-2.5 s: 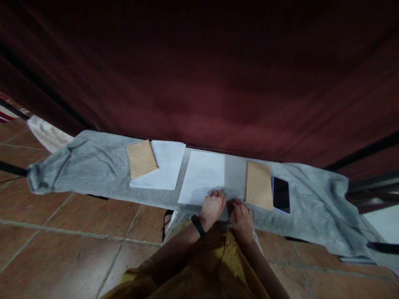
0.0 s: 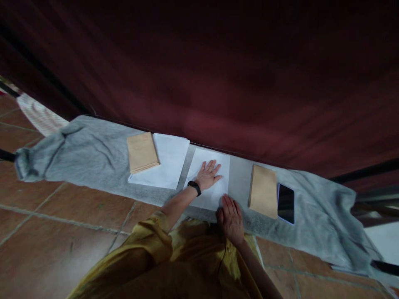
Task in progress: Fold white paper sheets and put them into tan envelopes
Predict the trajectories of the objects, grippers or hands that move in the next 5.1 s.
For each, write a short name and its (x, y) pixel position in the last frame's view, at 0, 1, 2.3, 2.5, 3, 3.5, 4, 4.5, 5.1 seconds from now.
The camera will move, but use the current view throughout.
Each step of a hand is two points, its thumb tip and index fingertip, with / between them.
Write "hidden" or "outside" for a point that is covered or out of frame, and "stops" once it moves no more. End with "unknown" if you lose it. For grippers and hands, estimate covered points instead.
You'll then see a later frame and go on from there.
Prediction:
white paper sheet: (209, 177) (207, 177) (214, 178) (220, 181) (221, 179) stops
left hand: (220, 177)/(220, 166) (221, 177)/(221, 167) (204, 199)/(201, 186) (210, 202)/(209, 189) (210, 199)/(212, 187) (217, 197)/(218, 184) (218, 196)/(221, 183) stops
right hand: (221, 211)/(222, 198) (222, 211)/(222, 198) (232, 194)/(230, 194) (239, 197)/(237, 198) (238, 197)/(237, 196) (237, 196)/(239, 189) (221, 194)/(224, 183) (222, 193)/(226, 182) (223, 193)/(227, 182)

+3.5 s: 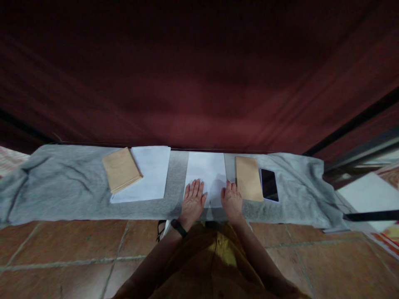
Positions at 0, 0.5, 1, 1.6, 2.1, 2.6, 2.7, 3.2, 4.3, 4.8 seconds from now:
left hand: (205, 195)/(203, 183) (207, 195)/(208, 181) (210, 195)/(210, 182) (208, 195)/(210, 182) (209, 195)/(208, 181) (205, 192)/(203, 179) (204, 191)/(202, 178) (209, 185)/(209, 174) (207, 172)/(208, 164) (201, 165)/(199, 156)
right hand: (223, 190)/(225, 183) (209, 191)/(210, 181) (210, 191)/(212, 179) (210, 190)/(213, 179) (211, 190)/(214, 179) (211, 190)/(214, 179) (211, 190)/(214, 179) (211, 190)/(214, 179) (209, 172)/(209, 165) (213, 165)/(216, 158)

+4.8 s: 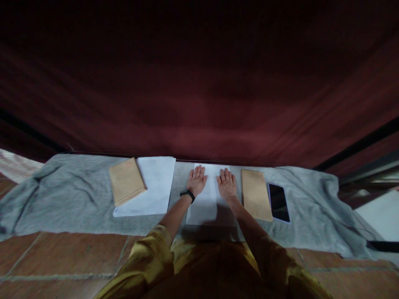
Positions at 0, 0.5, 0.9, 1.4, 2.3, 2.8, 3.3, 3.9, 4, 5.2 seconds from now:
left hand: (206, 178)/(205, 168) (208, 178)/(205, 168) (210, 179)/(205, 168) (210, 179)/(205, 169) (208, 211)/(208, 197) (203, 210)/(201, 196) (194, 212)/(189, 198) (211, 221)/(212, 205) (209, 221)/(208, 204) (210, 206)/(208, 193)
right hand: (218, 178)/(222, 171) (214, 175)/(216, 168) (219, 177)/(224, 170) (213, 207)/(216, 194) (211, 205)/(212, 193) (217, 208)/(223, 195) (222, 212)/(230, 199) (213, 220)/(216, 203) (215, 221)/(219, 204) (215, 206)/(220, 194)

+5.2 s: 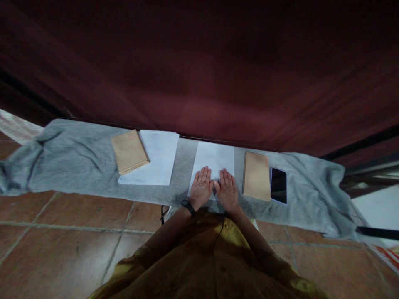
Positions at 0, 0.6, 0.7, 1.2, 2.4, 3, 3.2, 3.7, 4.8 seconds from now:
white paper sheet: (213, 169) (214, 170) (213, 170) (214, 170) (211, 177) stops
left hand: (210, 183)/(210, 170) (200, 180)/(195, 169) (200, 179)/(195, 169) (197, 176)/(193, 167) (192, 178)/(191, 181) (212, 174)/(213, 164) (210, 170)/(210, 160) (211, 168)/(213, 158) (214, 161)/(212, 151)
right hand: (216, 183)/(221, 172) (221, 182)/(231, 172) (221, 182)/(231, 172) (221, 182)/(231, 172) (220, 189)/(228, 178) (215, 173)/(217, 164) (215, 171)/(217, 162) (217, 168)/(217, 160) (220, 167)/(223, 158)

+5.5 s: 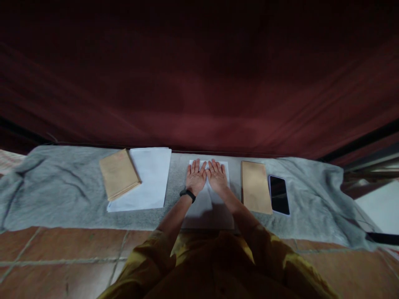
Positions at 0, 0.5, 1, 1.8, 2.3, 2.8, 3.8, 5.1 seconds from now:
right hand: (208, 171)/(209, 163) (217, 172)/(221, 163) (217, 186)/(222, 175) (216, 202)/(220, 188) (222, 215)/(222, 200) (235, 221)/(225, 211) (231, 202)/(228, 202) (210, 198)/(211, 185)

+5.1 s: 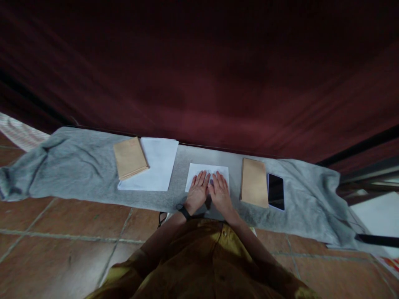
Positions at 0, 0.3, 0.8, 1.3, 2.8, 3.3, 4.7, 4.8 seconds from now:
left hand: (207, 188)/(210, 175) (206, 189)/(210, 177) (197, 184)/(193, 172) (204, 194)/(203, 180) (209, 191)/(207, 178) (204, 188)/(208, 177) (204, 180)/(203, 169) (207, 181)/(208, 171)
right hand: (211, 187)/(213, 176) (208, 188)/(211, 177) (218, 190)/(224, 178) (221, 191)/(227, 179) (219, 200)/(227, 187) (207, 186)/(208, 176) (216, 180)/(220, 171) (212, 179)/(214, 170)

